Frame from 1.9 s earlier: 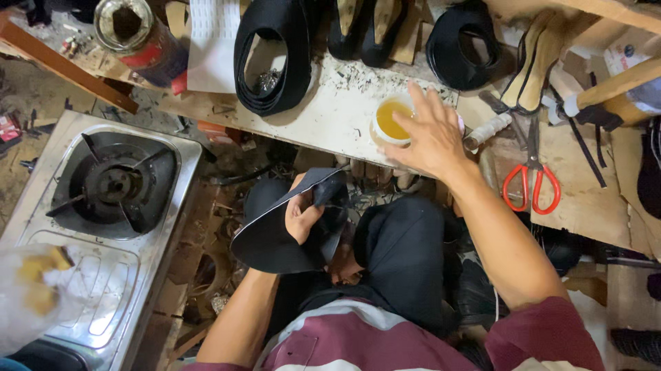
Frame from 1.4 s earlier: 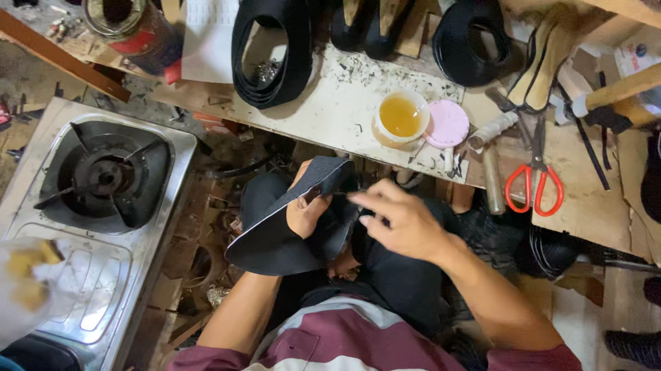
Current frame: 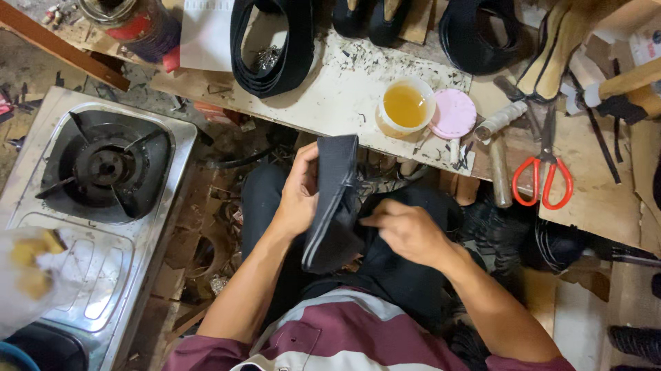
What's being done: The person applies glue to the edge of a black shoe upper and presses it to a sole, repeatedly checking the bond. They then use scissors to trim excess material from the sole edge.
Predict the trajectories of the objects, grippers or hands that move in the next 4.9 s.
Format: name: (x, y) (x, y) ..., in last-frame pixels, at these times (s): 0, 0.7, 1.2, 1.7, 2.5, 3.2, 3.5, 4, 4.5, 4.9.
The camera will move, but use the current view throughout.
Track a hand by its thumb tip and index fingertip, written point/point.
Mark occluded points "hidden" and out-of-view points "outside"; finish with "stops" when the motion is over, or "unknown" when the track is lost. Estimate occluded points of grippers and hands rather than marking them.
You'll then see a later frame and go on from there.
black shoe upper: (335, 206) (336, 251) (351, 253) (270, 241) (286, 189) (322, 230) (316, 222) (278, 222) (283, 226) (310, 215)
left hand: (341, 184)/(328, 147) (337, 194)/(316, 175) (347, 199)/(342, 184) (333, 208)/(333, 202) (335, 186)/(341, 187) (339, 189)/(348, 184) (321, 194)/(319, 169) (324, 179)/(330, 179) (338, 172)/(342, 168) (305, 152)/(312, 142)
right hand: (383, 227)/(360, 211) (350, 208)/(357, 178) (363, 205)/(375, 172) (368, 170)/(380, 143) (366, 216)/(357, 193) (383, 214)/(362, 203) (404, 158)/(400, 138) (387, 166)/(390, 153) (378, 212)/(358, 201) (397, 172)/(384, 155)

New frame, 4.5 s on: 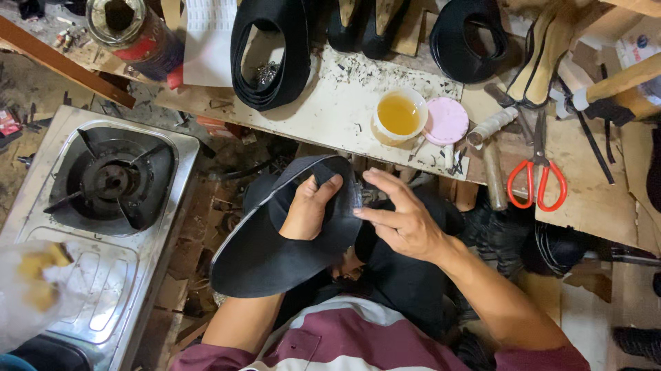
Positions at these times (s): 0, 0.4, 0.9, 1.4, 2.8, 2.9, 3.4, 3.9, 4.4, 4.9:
black shoe upper: (284, 235) (310, 223) (297, 203) (324, 212) (317, 209) (319, 212) (319, 211) (304, 199) (298, 194) (309, 195)
left hand: (337, 180)/(341, 177) (304, 161)/(311, 152) (298, 157)/(299, 150) (336, 163)/(332, 158) (327, 196)/(339, 192) (338, 196)/(353, 194) (337, 184)/(348, 186) (316, 175)/(326, 167) (326, 198)/(336, 201) (334, 199)/(338, 203)
right hand: (377, 218)/(357, 207) (395, 179)/(381, 162) (393, 141)/(404, 124) (376, 187)/(356, 171) (375, 210)/(361, 189) (374, 209)/(355, 191) (384, 209)/(363, 198) (375, 214)/(366, 201) (397, 147)/(404, 126) (378, 211)/(356, 199)

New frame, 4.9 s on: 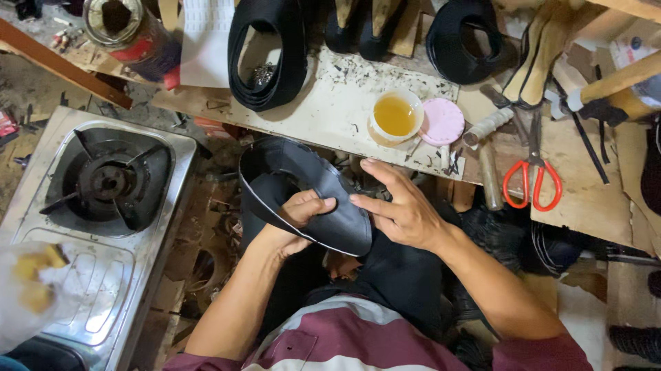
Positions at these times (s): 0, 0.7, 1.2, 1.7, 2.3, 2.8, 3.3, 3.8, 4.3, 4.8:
black shoe upper: (307, 196) (278, 189) (278, 230) (289, 241) (285, 231) (287, 221) (318, 233) (319, 231) (314, 217) (314, 210)
left hand: (332, 200)/(336, 203) (311, 184)/(324, 191) (302, 185)/(309, 179) (331, 204)/(344, 208) (296, 181)/(292, 159) (303, 190)/(304, 178) (339, 198)/(345, 186) (334, 193)/(340, 183) (338, 203)/(343, 213) (331, 196)/(316, 211)
right hand: (376, 212)/(353, 199) (378, 212)/(364, 211) (387, 150)/(392, 140) (374, 198)/(348, 183) (383, 189)/(372, 177) (393, 138)/(402, 125) (369, 201)/(355, 186) (374, 204)/(357, 197) (380, 164)/(380, 137) (362, 222)/(347, 205)

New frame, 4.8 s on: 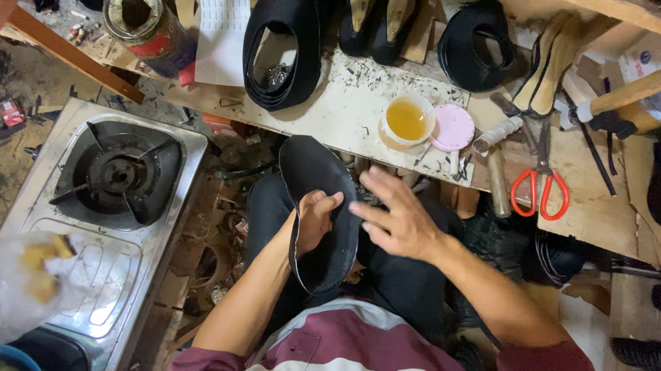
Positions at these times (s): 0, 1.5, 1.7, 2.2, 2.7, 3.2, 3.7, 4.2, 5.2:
black shoe upper: (320, 211) (327, 178) (327, 180) (288, 200) (417, 249) outside (465, 337) (437, 230) hidden
left hand: (338, 198)/(322, 212) (348, 202)/(359, 196) (349, 197)/(360, 193) (335, 202)/(332, 210) (373, 246)/(379, 240) (374, 240)/(381, 235) (378, 253)/(383, 253) (380, 268)/(386, 268) (384, 276)/(391, 276)
right hand: (369, 225)/(355, 207) (384, 230)/(366, 214) (380, 231)/(365, 224) (340, 272)/(377, 223) (434, 294)/(483, 278) outside (482, 351)/(518, 364) (468, 219)/(478, 222) (401, 233)/(404, 224)

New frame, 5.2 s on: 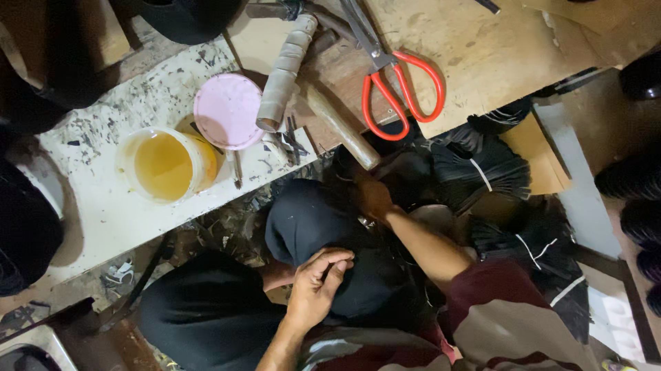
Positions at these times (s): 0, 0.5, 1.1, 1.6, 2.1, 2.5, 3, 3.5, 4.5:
black shoe upper: (23, 227) (23, 227) (12, 184) (251, 286) (279, 290) (252, 313) (256, 310) (245, 323) (196, 264)
left hand: (343, 264)/(351, 256) (152, 265)/(119, 250) (92, 238)/(106, 231) (264, 242)/(256, 230) (273, 245)/(270, 232) (273, 245)/(266, 239) (285, 235)/(280, 251) (285, 254)/(273, 232) (257, 247)/(245, 214)
right hand: (347, 180)/(345, 166) (366, 206)/(363, 195) (393, 162)/(391, 138) (311, 225)/(297, 204) (308, 218)/(293, 195) (306, 221)/(291, 193) (310, 218)/(292, 194) (291, 237)/(274, 215) (268, 201)/(249, 190)

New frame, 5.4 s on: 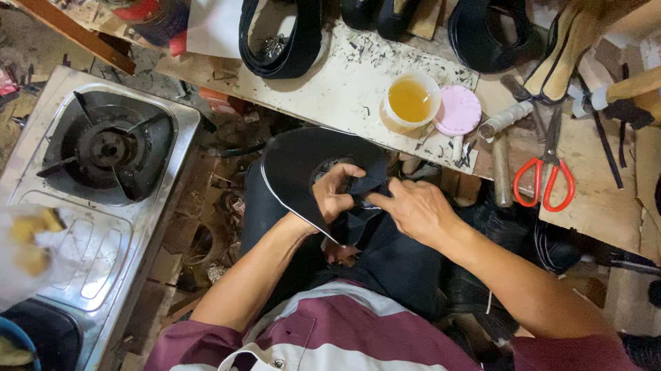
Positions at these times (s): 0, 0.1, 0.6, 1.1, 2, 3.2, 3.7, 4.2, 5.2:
black shoe upper: (318, 177) (327, 185) (315, 199) (325, 194) (286, 211) (318, 207) (328, 211) (358, 213) (292, 224)
left hand: (350, 203)/(362, 177) (353, 206)/(366, 178) (344, 205)/(360, 172) (342, 201)/(355, 168) (324, 185)/(323, 154) (346, 180)/(343, 148) (342, 181)/(332, 153) (344, 194)/(326, 183) (328, 189)/(337, 185)
right hand: (394, 212)/(367, 196) (397, 220)/(367, 207) (390, 215)/(363, 198) (393, 209)/(368, 183) (401, 145)/(414, 145) (374, 219)/(354, 201) (350, 201)/(364, 165) (358, 194)/(365, 164) (400, 147)/(407, 145)

